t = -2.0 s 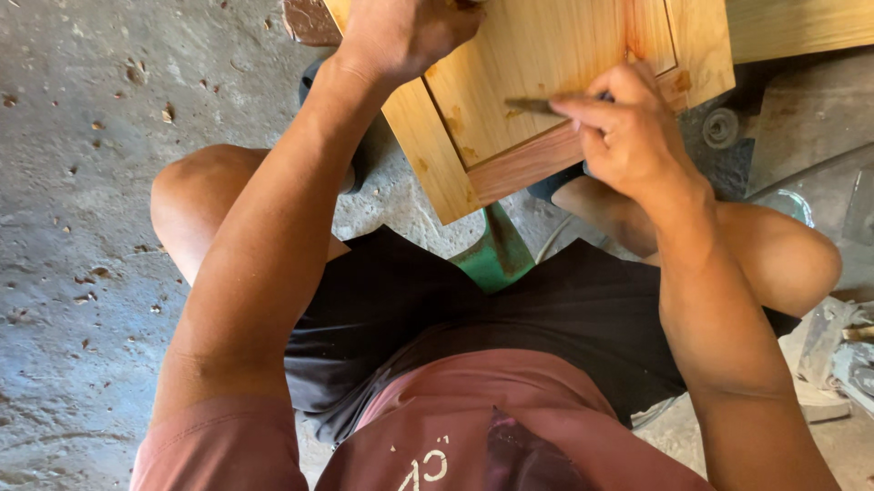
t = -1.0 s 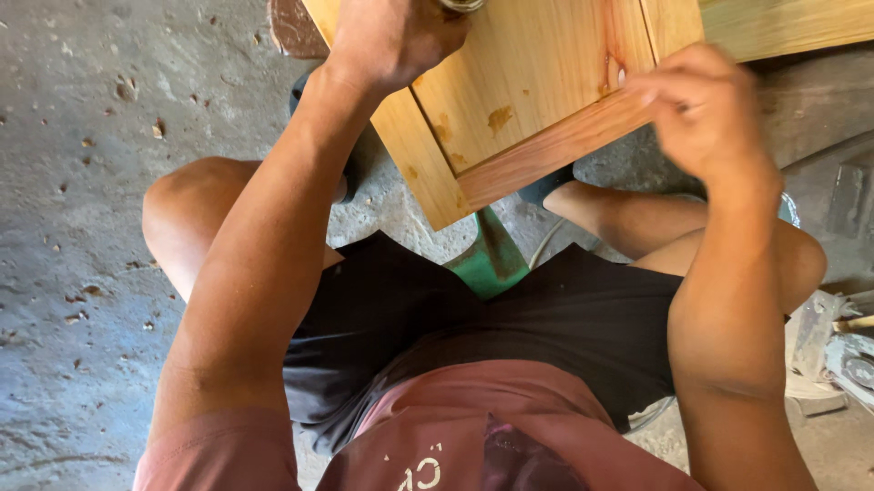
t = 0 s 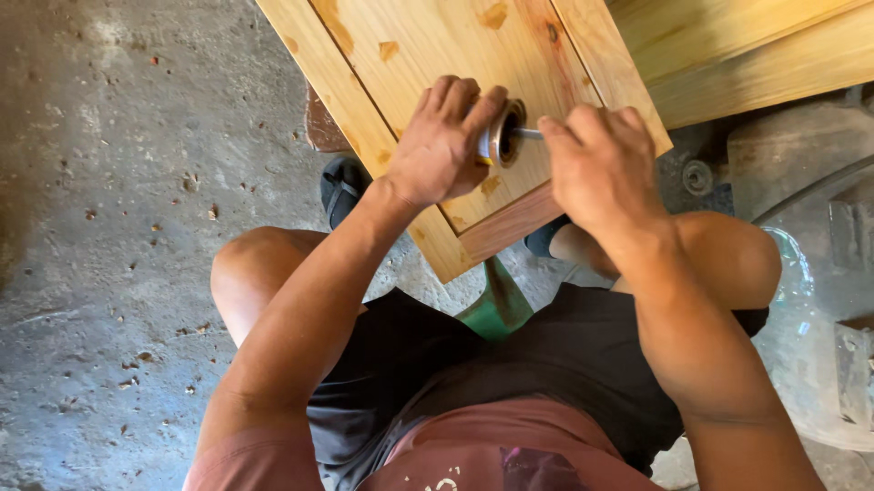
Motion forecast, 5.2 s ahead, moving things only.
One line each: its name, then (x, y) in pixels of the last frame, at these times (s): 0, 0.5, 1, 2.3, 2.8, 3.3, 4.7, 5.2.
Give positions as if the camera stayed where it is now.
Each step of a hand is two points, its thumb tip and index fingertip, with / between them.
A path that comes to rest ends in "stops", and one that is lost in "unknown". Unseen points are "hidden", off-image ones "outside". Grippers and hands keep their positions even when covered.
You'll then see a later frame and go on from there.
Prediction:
small open tin of wood filler: (500, 134) (351, 19) (368, 45) (346, 58) (350, 57) (354, 57) (363, 53) (366, 53)
metal knife: (530, 132) (564, 16) (513, 25) (504, 28) (497, 49) (536, 87) outside outside
left hand: (478, 155)/(504, 84) (358, 45)/outside (372, 77)/(330, 21) (343, 86)/(309, 31) unknown
right hand: (549, 135)/(543, 127) (611, 39)/(600, 29) (549, 55)/(528, 36) (528, 40)/(501, 25) (524, 52)/(505, 40) (548, 108)/(533, 99) outside outside

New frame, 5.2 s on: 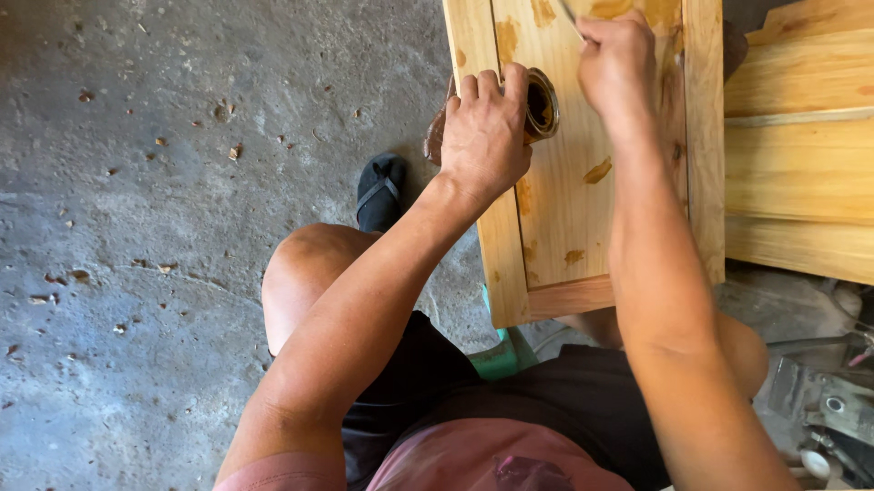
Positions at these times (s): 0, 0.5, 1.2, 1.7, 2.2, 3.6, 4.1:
small open tin of wood filler: (537, 105) (540, 103) (533, 101) (538, 102) (539, 100) (527, 347) (536, 355)
metal knife: (569, 16) hidden hidden hidden hidden (706, 221) (692, 208)
wooden cabinet door with filler spots: (580, 136) (580, 136) (580, 136) (580, 136) (580, 136) (603, 162) (592, 165)
left hand: (512, 139)/(509, 72) (514, 137)/(513, 71) (511, 140)/(509, 75) (513, 134)/(512, 72) (518, 140)/(516, 66) (537, 381)/(519, 323) (546, 397)/(527, 332)
right hand: (607, 30)/(595, 16) (665, 12)/(659, 10) (646, 8)/outside (643, 7)/(633, 15) outside (723, 241)/(717, 240) (708, 224)/(703, 222)

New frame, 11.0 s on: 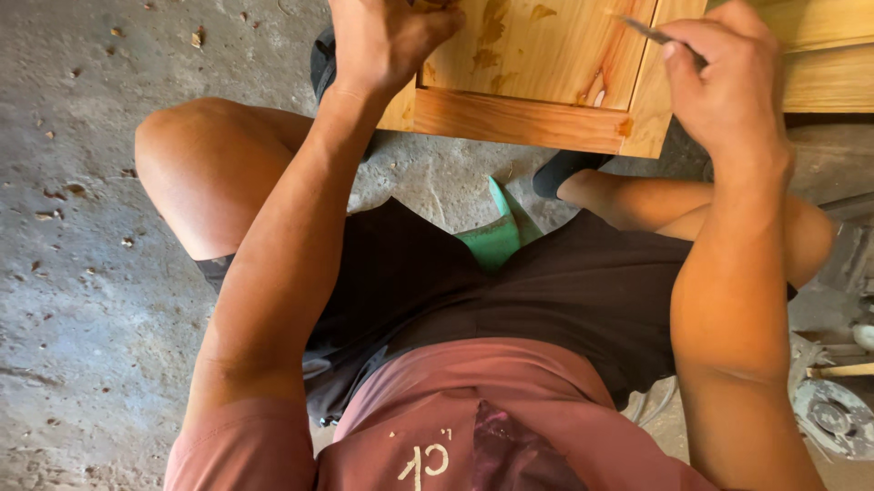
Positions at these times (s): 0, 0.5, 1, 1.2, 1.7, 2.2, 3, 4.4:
small open tin of wood filler: hidden (527, 226) (491, 156) (491, 147) (491, 144) (490, 150) (495, 153) (507, 134)
metal knife: (651, 33) (664, 110) (564, 90) (555, 80) (555, 82) (585, 74) (537, 166) (608, 169)
right hand: (676, 56)/(666, 40) (685, 128)/(677, 117) (596, 110)/(581, 94) (593, 95)/(575, 83) (594, 88)/(578, 83) (613, 87)/(598, 74) (568, 191)/(568, 159) (596, 199)/(616, 178)

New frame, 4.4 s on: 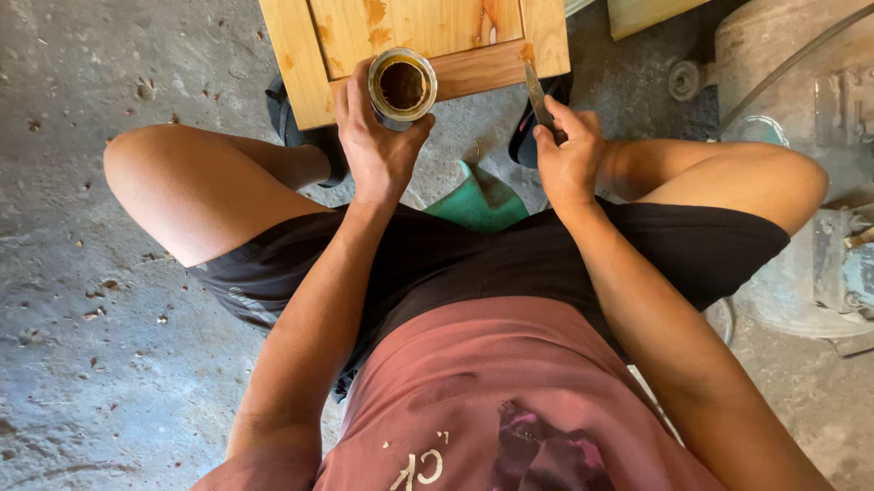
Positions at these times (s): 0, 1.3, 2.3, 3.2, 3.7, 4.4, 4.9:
small open tin of wood filler: (403, 86) (400, 77) (399, 71) (416, 83) outside outside outside
metal knife: (537, 95) (561, 81) (557, 51) (564, 18) outside outside outside
left hand: (425, 118)/(371, 59) (422, 111)/(368, 50) (419, 104)/(367, 44) (438, 115)/(383, 52) (388, 7)/outside outside outside
right hand: (538, 129)/(547, 101) (568, 107)/(561, 90) (590, 65)/(570, 53) (588, 28)/(575, 9) outside outside outside

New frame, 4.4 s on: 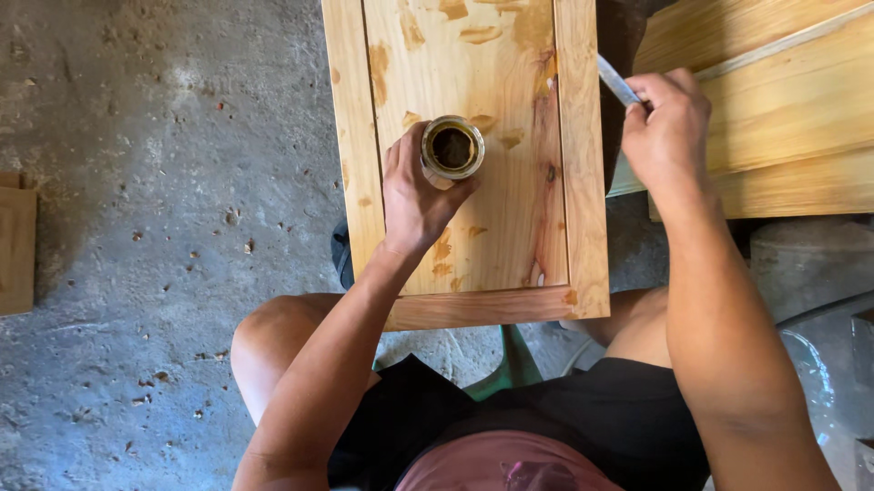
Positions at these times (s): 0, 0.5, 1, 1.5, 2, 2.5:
metal knife: (619, 85) (592, 71) (585, 73) stops
left hand: (472, 182)/(429, 124) (468, 178)/(425, 123) (468, 178)/(424, 128) (468, 182)/(423, 129) (471, 185)/(427, 137) (471, 187)/(431, 142)
right hand: (638, 104)/(632, 88) (603, 98)/(607, 78) (594, 102)/(598, 78) (594, 101)/(598, 77) (592, 101)/(596, 79) (592, 104)/(593, 86)

